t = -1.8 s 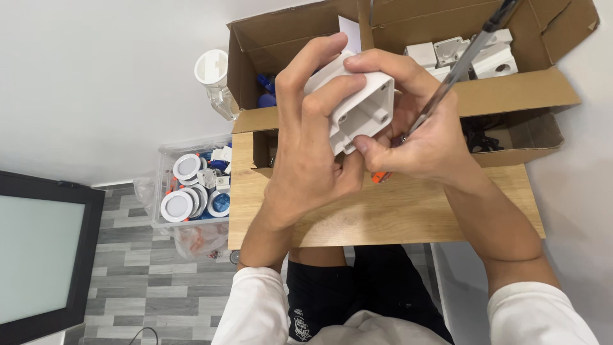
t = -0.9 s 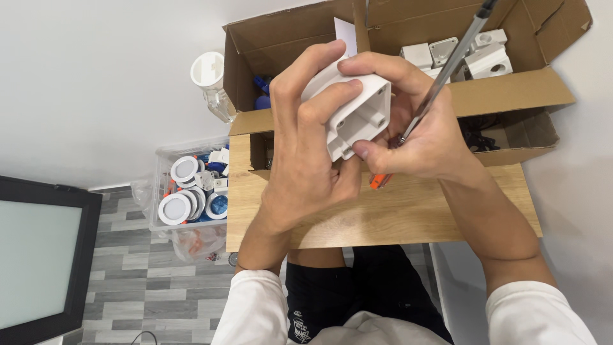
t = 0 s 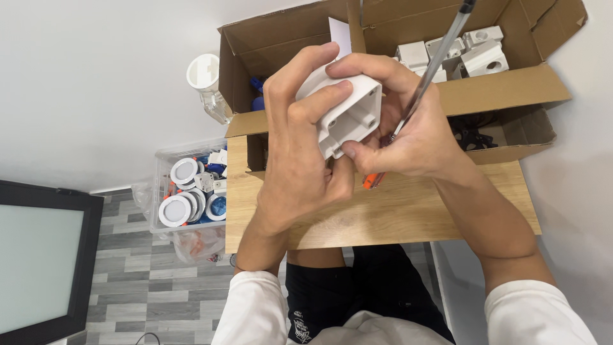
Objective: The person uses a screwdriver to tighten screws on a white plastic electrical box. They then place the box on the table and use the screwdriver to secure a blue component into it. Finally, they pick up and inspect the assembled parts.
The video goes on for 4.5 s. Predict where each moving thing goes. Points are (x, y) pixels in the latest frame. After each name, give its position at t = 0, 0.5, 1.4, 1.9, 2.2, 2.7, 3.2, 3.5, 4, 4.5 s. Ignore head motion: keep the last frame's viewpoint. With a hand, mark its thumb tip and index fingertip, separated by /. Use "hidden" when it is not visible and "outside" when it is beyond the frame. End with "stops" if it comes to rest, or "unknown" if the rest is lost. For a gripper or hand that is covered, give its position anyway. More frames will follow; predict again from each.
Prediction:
white hollow plastic box housing: (341, 106) (341, 108) (343, 106) (343, 105) (343, 102) (342, 103) (344, 100) (342, 100) (329, 108) (327, 123)
orange-handled screwdriver: (407, 115) (407, 116) (405, 112) (403, 112) (400, 112) (396, 112) (393, 110) (390, 109) (416, 104) (498, 117)
left hand: (356, 132)/(347, 93) (357, 133)/(346, 95) (347, 133)/(348, 94) (348, 135)/(350, 92) (349, 130)/(349, 90) (347, 133)/(348, 90) (346, 132)/(350, 87) (344, 131)/(347, 89) (336, 129)/(328, 90) (333, 149)/(323, 106)
right hand: (341, 156)/(338, 78) (343, 153)/(339, 76) (343, 149)/(338, 71) (340, 151)/(337, 72) (338, 149)/(337, 72) (338, 154)/(332, 73) (342, 149)/(332, 69) (342, 149)/(332, 69) (367, 136)/(348, 52) (446, 113)/(431, 112)

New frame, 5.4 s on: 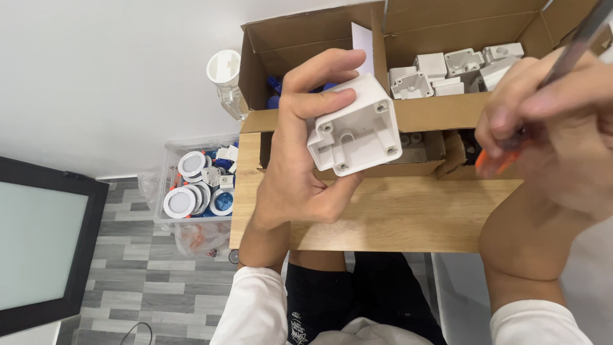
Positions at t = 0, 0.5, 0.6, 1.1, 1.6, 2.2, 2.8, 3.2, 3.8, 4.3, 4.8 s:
white hollow plastic box housing: (355, 126) (351, 125) (351, 124) (355, 132) (349, 131) (349, 129) (346, 128) (346, 130) (343, 126) stops
orange-handled screwdriver: (536, 101) (571, 88) (577, 85) (550, 168) (537, 137) (535, 151) (529, 151) (525, 157) (524, 150) (525, 143) (525, 135)
left hand: (363, 152)/(350, 105) (362, 151)/(346, 103) (358, 150)/(345, 101) (364, 160)/(347, 108) (356, 158)/(340, 107) (366, 148)/(340, 105) (361, 149)/(335, 107) stops

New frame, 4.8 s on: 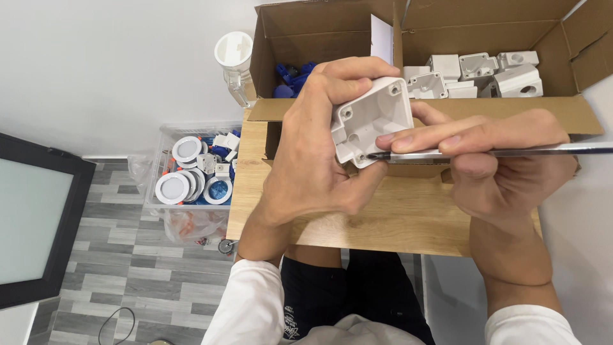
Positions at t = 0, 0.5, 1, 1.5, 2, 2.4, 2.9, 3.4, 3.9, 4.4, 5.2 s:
orange-handled screwdriver: (577, 149) (578, 149) (578, 145) (581, 141) (577, 137) (572, 143) (571, 127) (572, 122) (574, 127) (573, 125) (576, 121)
left hand: (383, 147)/(368, 100) (383, 147)/(367, 100) (383, 146)/(368, 99) (380, 149)/(370, 99) (384, 150)/(370, 100) (385, 150)/(372, 102) (383, 153)/(376, 100) (385, 151)/(378, 102) (382, 153)/(377, 104) (383, 153)/(380, 103) (382, 156)/(381, 105)
right hand: (485, 165)/(443, 155) (481, 166)/(441, 153) (482, 162)/(440, 153) (481, 160)/(441, 152) (478, 160)/(438, 151) (468, 165)/(433, 156) (469, 150)/(432, 151) (467, 150)/(433, 150) (464, 152)/(427, 151) (463, 147)/(431, 152) (468, 147)/(436, 149)

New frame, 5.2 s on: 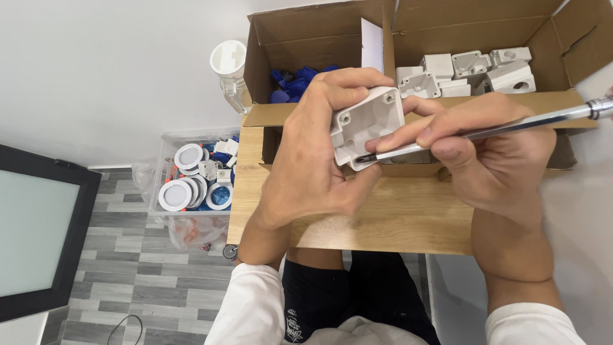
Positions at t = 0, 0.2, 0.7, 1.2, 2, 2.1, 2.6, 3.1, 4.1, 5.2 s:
white hollow plastic box housing: (369, 127) (371, 127) (369, 127) (368, 136) (372, 120) (371, 115) (382, 71) (442, 28) (450, 76) hidden
orange-handled screwdriver: (554, 117) (553, 116) (553, 118) (582, 129) (593, 210) (567, 203) (420, 206) (386, 256) (368, 218) (470, 287)
left hand: (372, 157)/(366, 107) (373, 160)/(367, 109) (372, 157)/(366, 107) (374, 162)/(366, 111) (367, 157)/(375, 103) (365, 151)/(375, 97) (397, 102)/(376, 29) (435, 54)/(446, 10) (205, 175)/(193, 160) (308, 124)/(311, 103)
right hand: (451, 146)/(423, 148) (451, 144)/(423, 149) (445, 147)/(417, 152) (515, 142)/(465, 148) outside/(546, 131) outside/(497, 132) (384, 187)/(411, 185) (368, 260)/(389, 250) (371, 232)/(374, 225) (470, 282)/(474, 287)

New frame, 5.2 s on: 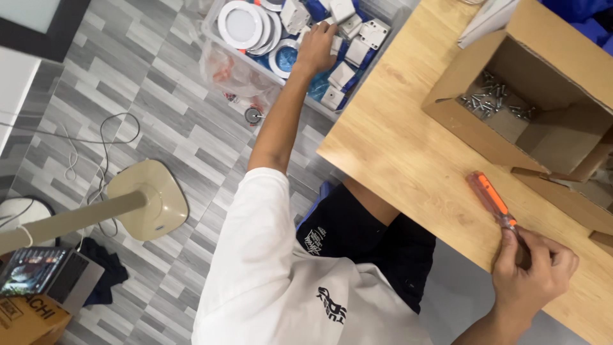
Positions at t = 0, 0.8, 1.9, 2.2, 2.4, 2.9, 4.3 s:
orange-handled screwdriver: (515, 233) (509, 208) (392, 140) stops
white electrical box with blue lid: hidden (298, 91) (356, 189) stops
left hand: (337, 55)/(343, 29) (306, 101)/(298, 79) (358, 211)/(356, 182) (351, 199)/(360, 187) (355, 200)/(352, 186) (352, 204)/(342, 191) (353, 193)/(347, 178)
right hand: (515, 228)/(520, 232) (510, 211)/(516, 212) (363, 207)/(367, 172) stops

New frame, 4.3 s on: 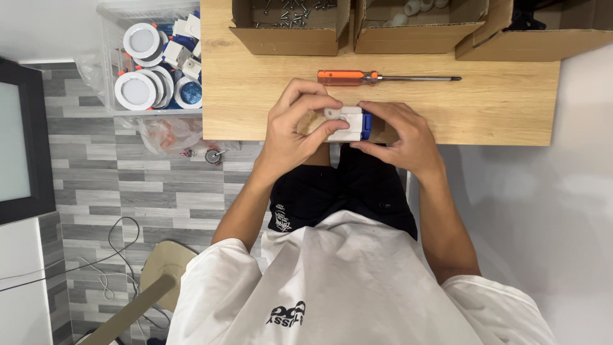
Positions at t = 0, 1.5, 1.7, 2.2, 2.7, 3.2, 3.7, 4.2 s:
orange-handled screwdriver: (389, 79) (389, 79) (389, 79) (389, 79) (389, 79) (393, 70) (456, 85) (472, 144)
left hand: (348, 125)/(342, 108) (216, 248)/(207, 252) (210, 246)/(200, 250) unknown
right hand: (355, 147)/(362, 109) (354, 144)/(364, 104) (351, 145)/(359, 104) (352, 143)/(359, 100) (360, 140)/(368, 99) (352, 89)/(351, 66) (408, 92)/(420, 71) (527, 139)/(556, 135)

